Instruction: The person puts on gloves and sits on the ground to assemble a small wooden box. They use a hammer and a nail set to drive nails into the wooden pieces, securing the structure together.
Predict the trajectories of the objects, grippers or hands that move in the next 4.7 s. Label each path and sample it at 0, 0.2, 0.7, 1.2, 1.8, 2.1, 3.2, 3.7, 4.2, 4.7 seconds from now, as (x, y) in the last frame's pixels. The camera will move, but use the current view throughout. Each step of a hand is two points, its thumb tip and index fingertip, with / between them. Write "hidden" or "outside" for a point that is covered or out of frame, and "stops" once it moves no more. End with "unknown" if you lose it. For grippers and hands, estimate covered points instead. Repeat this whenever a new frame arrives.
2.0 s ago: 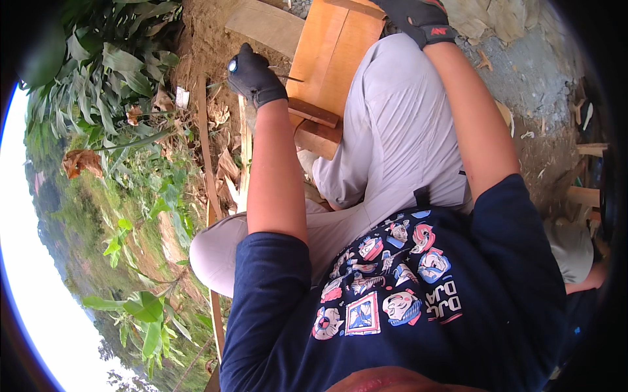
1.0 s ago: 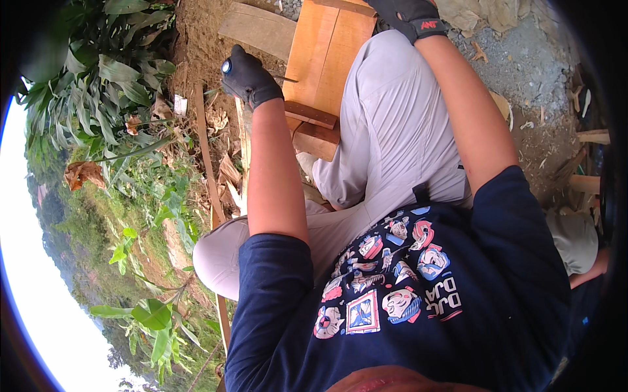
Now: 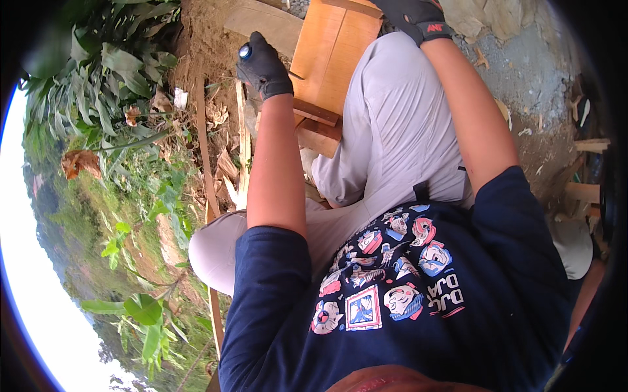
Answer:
blue-handled chisel: (267, 63) (275, 59) (269, 62) (271, 61) (277, 61) (274, 63) (278, 75) (276, 69) (264, 71) (271, 67)
claw hammer with wooden handle: hidden hidden hidden hidden (297, 33) (286, 37) (294, 50) (308, 59) (367, 33) (362, 36)
left hand: (255, 36)/(271, 49) (266, 34)/(277, 48) (264, 34)/(275, 48) (262, 33)/(277, 48) (277, 30)/(280, 41) (263, 35)/(258, 35) (290, 41)/(284, 36) (289, 38)/(285, 42) (248, 44)/(260, 56) (270, 36)/(271, 54)
right hand: outside outside outside outside (301, 37)/(305, 22) (288, 47)/(286, 35) (297, 64)/(297, 44) (302, 64)/(307, 43) (365, 43)/(369, 37) (361, 43)/(365, 35)

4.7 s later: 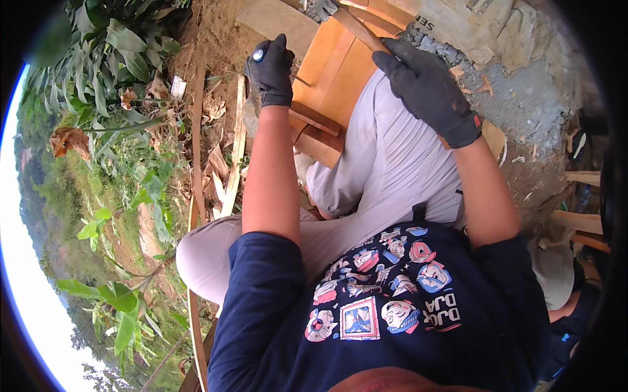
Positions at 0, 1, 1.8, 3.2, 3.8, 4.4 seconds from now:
blue-handled chisel: (279, 67) (290, 67) (294, 67) (294, 70) (292, 72) (270, 79)
claw hammer with wooden handle: (381, 49) (337, 51) (338, 59) (342, 71) (335, 67) (373, 57)
left hand: (282, 35)/(281, 53) (287, 43)/(282, 40) (312, 47)/(305, 43) (308, 50)/(306, 50) (300, 53)/(291, 41) (261, 47)/(278, 65)
right hand: (379, 56)/(382, 48) (329, 64)/(331, 37) (330, 67)/(333, 40) (328, 82)/(334, 51) (320, 79)/(325, 55) (370, 64)/(375, 55)

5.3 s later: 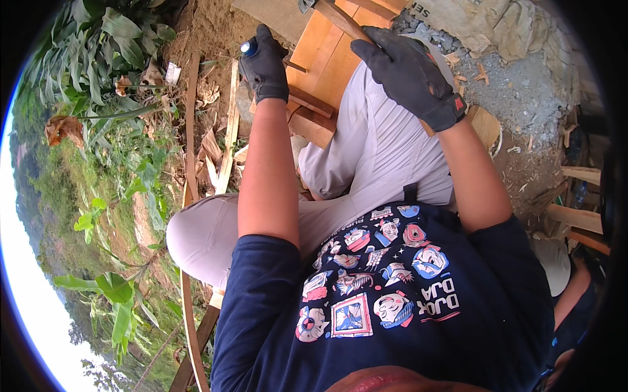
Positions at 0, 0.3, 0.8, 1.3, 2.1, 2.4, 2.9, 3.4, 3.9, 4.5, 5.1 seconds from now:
blue-handled chisel: (270, 57) (271, 57) (273, 58) (287, 57) (287, 63) (280, 67) (284, 66) (287, 72) (284, 67) (285, 62) (260, 40)
claw hammer with wooden handle: (363, 39) (362, 40) (309, 40) (313, 21) (337, 39) (347, 49) (317, 33) (327, 58) (322, 36) (335, 42) (375, 28)
left hand: (261, 28)/(275, 44) (265, 27)/(278, 45) (283, 32)/(281, 38) (288, 33)/(289, 39) (292, 46)/(290, 44) (284, 49)/(287, 48) (295, 50)/(292, 53) (307, 61)/(300, 58) (309, 66)/(303, 64) (311, 65)/(308, 63) (270, 21)/(277, 34)
right hand: (360, 50)/(366, 45) (361, 49)/(363, 37) (308, 45)/(319, 34) (316, 36)/(326, 28) (336, 62)/(333, 34) (345, 59)/(337, 32) (331, 63)/(312, 27) (336, 69)/(319, 40) (331, 65)/(315, 31) (349, 64)/(346, 27) (378, 40)/(378, 30)

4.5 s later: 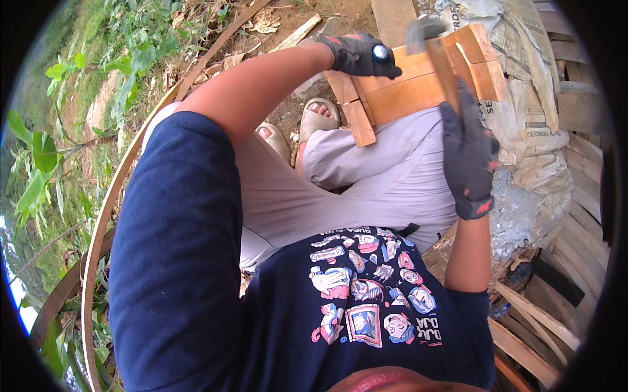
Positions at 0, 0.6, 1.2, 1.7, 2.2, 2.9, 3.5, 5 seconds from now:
blue-handled chisel: (379, 56) (381, 25) (362, 43) (373, 50) (374, 50) (375, 56) (392, 50) (394, 47)
claw hammer with wooden handle: (449, 86) (475, 103) (478, 104) (478, 104) (475, 102) (447, 98) (482, 91) (491, 102)
left hand: (398, 77)/(391, 72) (407, 22)/(394, 32) (380, 26)/(377, 41) (393, 40)/(390, 53) (394, 41)/(390, 54) (394, 37)/(397, 45) (416, 47)/(406, 51) (425, 45)/(405, 55)
right hand: (447, 110)/(464, 86) (474, 113)/(472, 103) (481, 113)/(471, 103) (481, 114)/(470, 103) (479, 112)/(469, 103) (445, 110)/(449, 83) (482, 98)/(477, 92) (494, 99)/(486, 95)

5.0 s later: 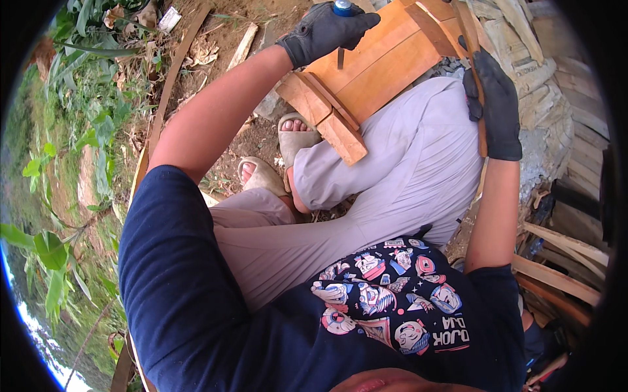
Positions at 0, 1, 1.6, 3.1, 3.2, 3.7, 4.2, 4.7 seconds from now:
claw hammer with wooden handle: (474, 59) (471, 51) (471, 52) (470, 53) (471, 54) (470, 53) (418, 45) (434, 21)
left hand: (376, 17)/(357, 37) (378, 1)/(372, 5) outside/(370, 11) outside/(362, 15) outside/(362, 16) (377, 12)/(360, 27) (377, 23)/(368, 25) (373, 31)/(360, 35)
right hand: (477, 56)/(464, 52) (476, 56)/(463, 51) (475, 57)/(464, 50) (475, 55)/(463, 50) (475, 56)/(463, 50) (474, 58)/(462, 50) (426, 62)/(427, 31) (429, 49)/(436, 26)

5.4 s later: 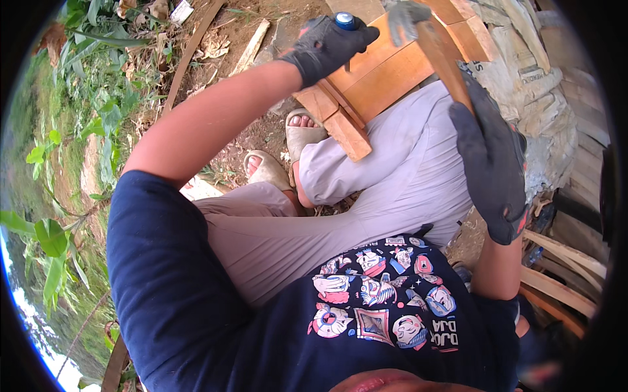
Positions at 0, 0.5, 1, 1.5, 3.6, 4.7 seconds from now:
blue-handled chisel: (345, 40) (319, 49) (318, 65) (329, 78) (329, 67) (333, 57)
claw hammer with wooden handle: (454, 86) (475, 134) (471, 132) (472, 132) (359, 129) (482, 139)
left hand: (370, 40)/(362, 40) (337, 62)/(336, 50) (321, 80)/(328, 67) (333, 88)/(344, 81) (329, 82)/(327, 76) (340, 63)/(343, 54)
right hand: (456, 112)/(462, 84) (476, 148)/(475, 131) (473, 147)/(470, 133) (472, 147)/(469, 132) (393, 188)/(390, 159) (479, 149)/(465, 130)

